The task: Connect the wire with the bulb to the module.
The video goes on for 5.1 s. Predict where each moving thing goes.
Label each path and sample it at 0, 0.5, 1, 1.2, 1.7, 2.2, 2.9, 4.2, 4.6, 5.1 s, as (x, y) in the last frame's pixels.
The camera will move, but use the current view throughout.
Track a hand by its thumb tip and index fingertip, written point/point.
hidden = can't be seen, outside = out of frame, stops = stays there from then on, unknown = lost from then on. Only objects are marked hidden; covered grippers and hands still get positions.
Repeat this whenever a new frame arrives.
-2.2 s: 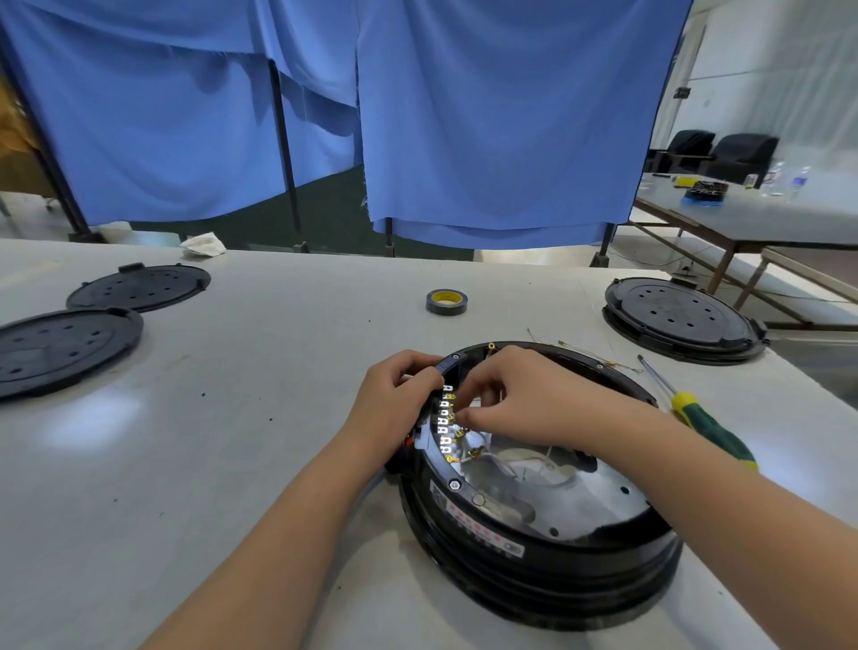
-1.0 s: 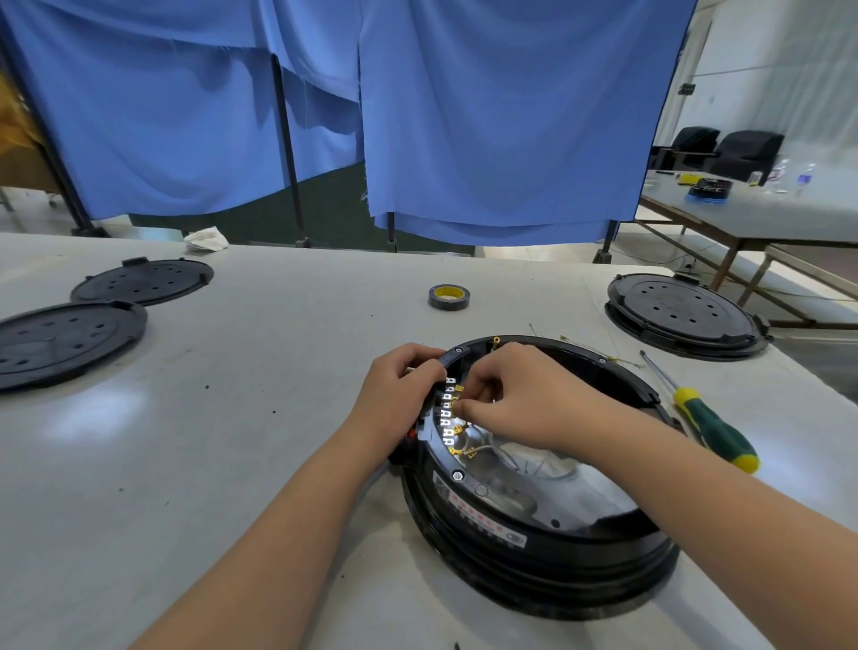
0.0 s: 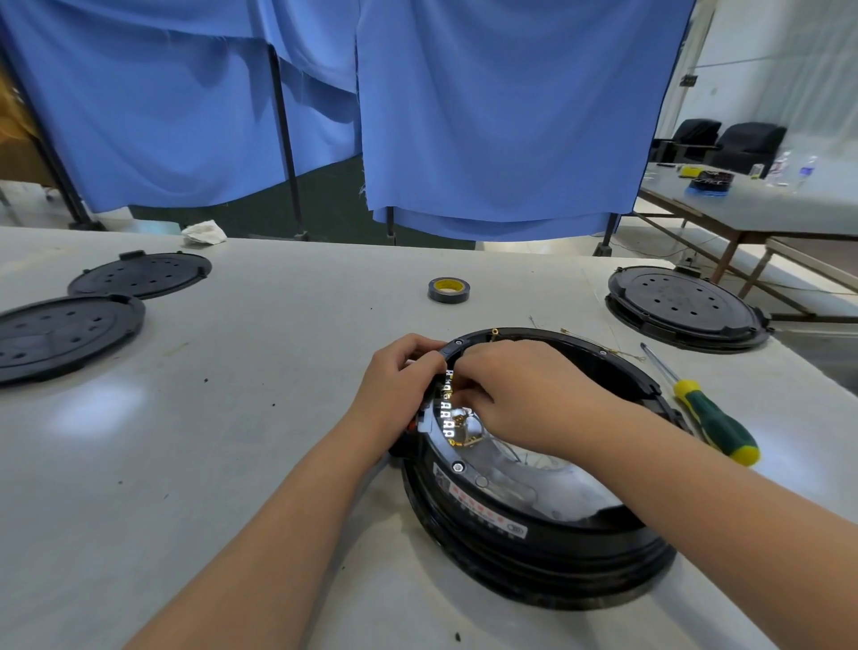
left hand: (438, 361)/(454, 351) (441, 361)/(456, 352) (442, 363)/(456, 354) (442, 362)/(456, 354) (438, 361)/(452, 354) (437, 363)/(454, 372) (436, 361)/(443, 378) stops
right hand: (455, 382)/(464, 392) (461, 374)/(460, 383) (451, 382)/(454, 377) (463, 381)/(459, 388) (463, 383)/(461, 394) (454, 378)/(443, 382) (458, 423)/(449, 423) (464, 402)/(460, 397) (454, 418)/(451, 418) (454, 415)/(453, 416)

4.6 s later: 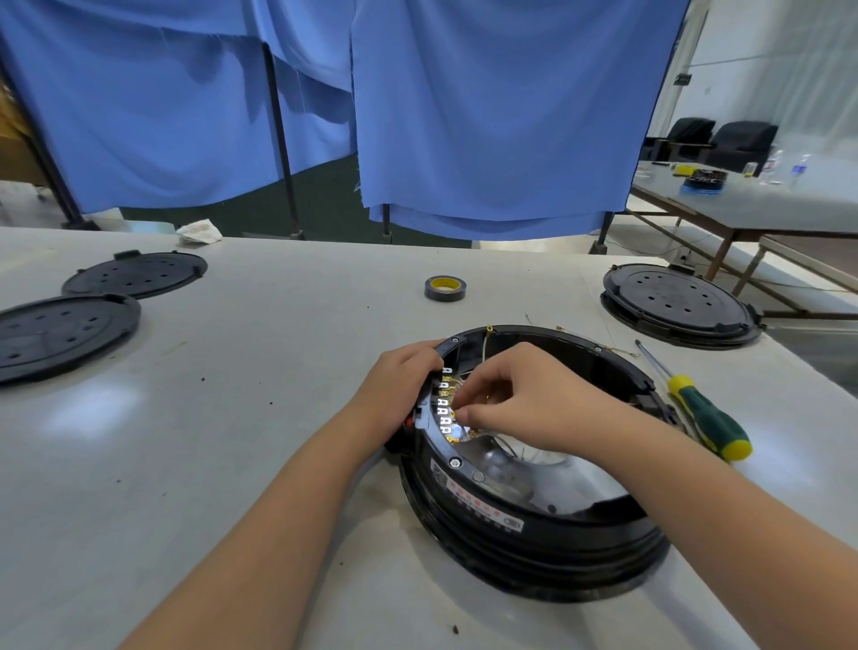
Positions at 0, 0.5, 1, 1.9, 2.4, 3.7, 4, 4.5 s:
right hand: (450, 415)/(448, 415) (451, 412)/(449, 412) (449, 410)/(452, 417) (446, 402)/(446, 415) (445, 402)/(447, 411) (450, 429)/(442, 432) stops

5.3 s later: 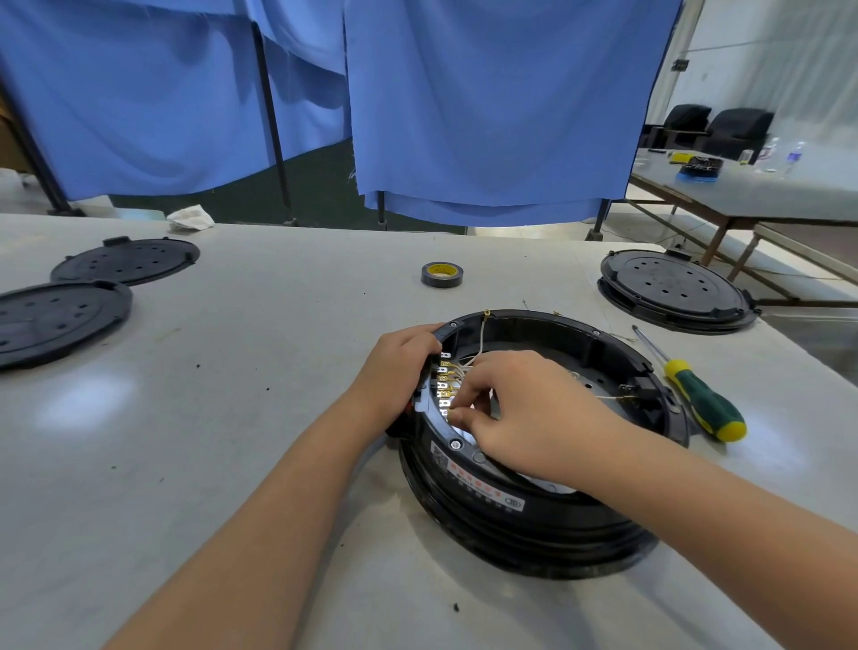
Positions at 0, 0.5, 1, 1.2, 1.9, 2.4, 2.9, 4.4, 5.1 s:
thin white wire with brass terminals: hidden hidden hidden hidden hidden (404, 343) (404, 351) (520, 330) (532, 319)
left hand: (431, 341)/(455, 346) (432, 342)/(449, 351) (433, 343)/(446, 354) (434, 343)/(447, 355) (411, 324)/(441, 326) (392, 356)/(379, 342) (398, 363)/(406, 360) (505, 363)/(515, 268) (495, 326)/(494, 351)
right hand: (445, 410)/(454, 423) (444, 410)/(456, 422) (444, 409)/(457, 426) (442, 409)/(454, 422) (492, 350)/(485, 341) (487, 411)/(474, 371) (486, 402)/(475, 364) (490, 342)/(493, 337) (507, 319)/(505, 321)

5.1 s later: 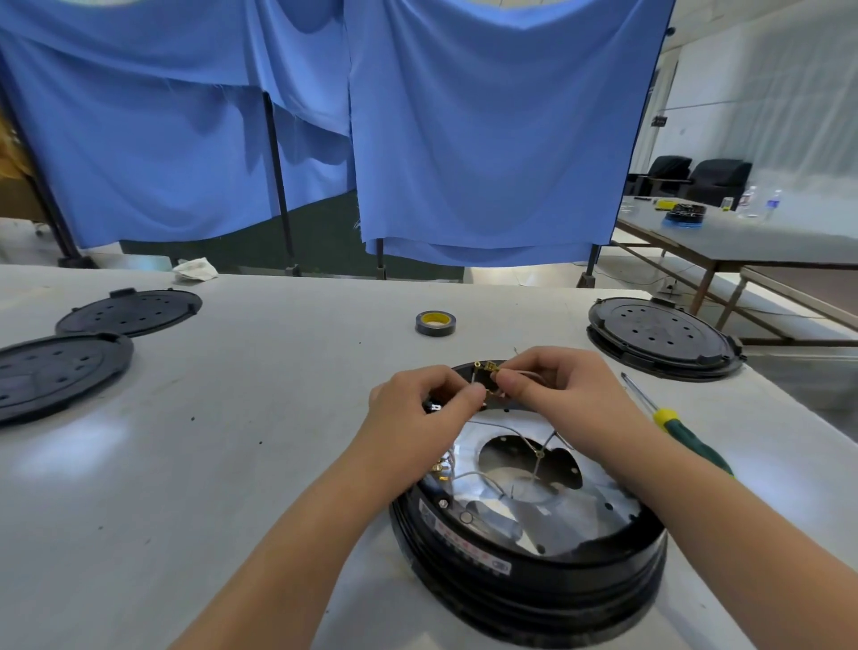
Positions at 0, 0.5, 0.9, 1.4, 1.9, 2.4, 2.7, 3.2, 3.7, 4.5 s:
thin white wire with brass terminals: (516, 374) (502, 393) (481, 393) (476, 397) (470, 402) (464, 406) (459, 409) (450, 409) stops
left hand: (481, 381)/(481, 405) (483, 410)/(475, 429) (459, 361)/(466, 377) (430, 385)/(447, 400) (424, 386)/(440, 408) (422, 386)/(434, 413) (422, 388)/(436, 412) (421, 385)/(429, 415) stops
right hand: (493, 373)/(490, 376) (471, 400)/(472, 406) (458, 374)/(464, 378) (442, 404)/(443, 402) (443, 407)/(444, 408) (440, 403)/(443, 405) (440, 405)/(441, 409) (439, 406)/(435, 412) (437, 405)/(434, 412) (433, 404)/(434, 413)

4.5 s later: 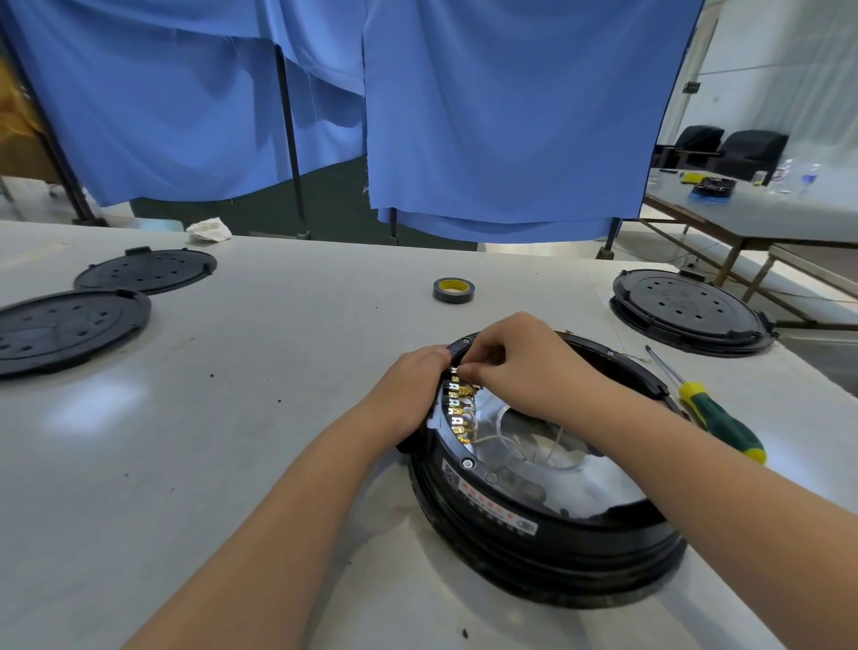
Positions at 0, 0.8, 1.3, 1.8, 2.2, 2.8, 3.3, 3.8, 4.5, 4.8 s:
thin white wire with brass terminals: (469, 373) (472, 371) hidden hidden hidden hidden hidden hidden hidden (511, 377)
left hand: (442, 349)/(450, 377) (444, 349)/(452, 377) (453, 357)/(464, 380) (450, 358)/(465, 354) (449, 356)/(463, 351) (447, 358)/(470, 360) (448, 356)/(460, 353) (448, 356)/(460, 350) (449, 358)/(467, 378) (460, 368)/(471, 373)
right hand: (455, 367)/(456, 376) (469, 356)/(459, 354) (464, 391)/(461, 390) (463, 386)/(464, 392) (463, 385)/(469, 393) (459, 387)/(470, 396) (463, 387)/(470, 393) (459, 385)/(470, 394) (460, 369)/(460, 377) (521, 321)/(512, 327)

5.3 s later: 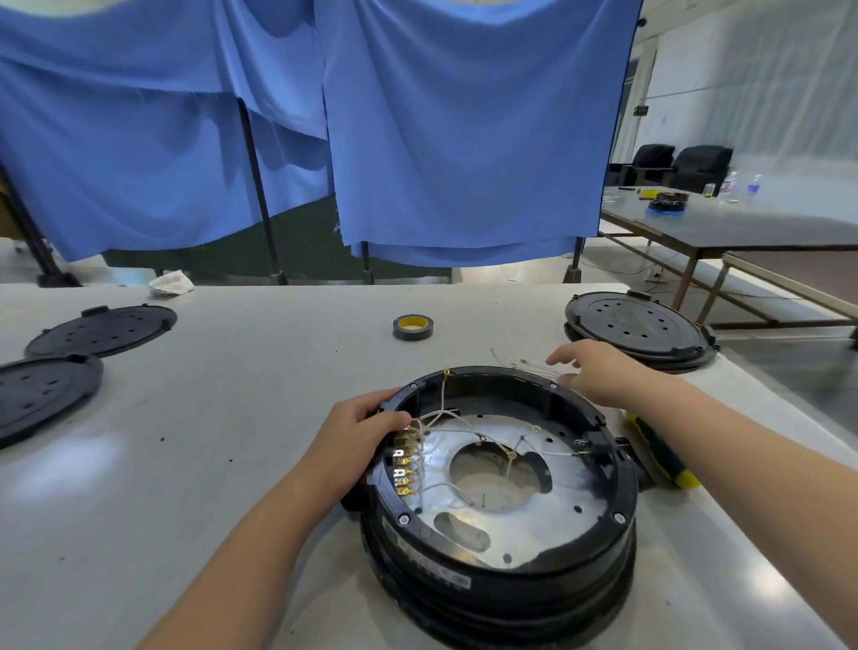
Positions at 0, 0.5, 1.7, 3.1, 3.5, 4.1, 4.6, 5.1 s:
white wire with ring and spade terminals: (552, 370) (555, 374) (401, 395) (431, 389) (507, 405) (568, 472) (597, 438) (599, 442)
left hand: (407, 415)/(428, 397) (407, 413)/(427, 396) (405, 406)/(415, 382) (426, 374)/(400, 337) (492, 398)/(500, 392) (553, 421)/(569, 425) (561, 435)/(580, 440) (564, 437)/(582, 442)
right hand: (558, 378)/(546, 363) (559, 385)/(553, 384) (434, 411)/(436, 408) (476, 386)/(475, 364) (498, 397)/(494, 372) (586, 387)/(560, 372) (593, 397)/(555, 380) (592, 397)/(554, 387)

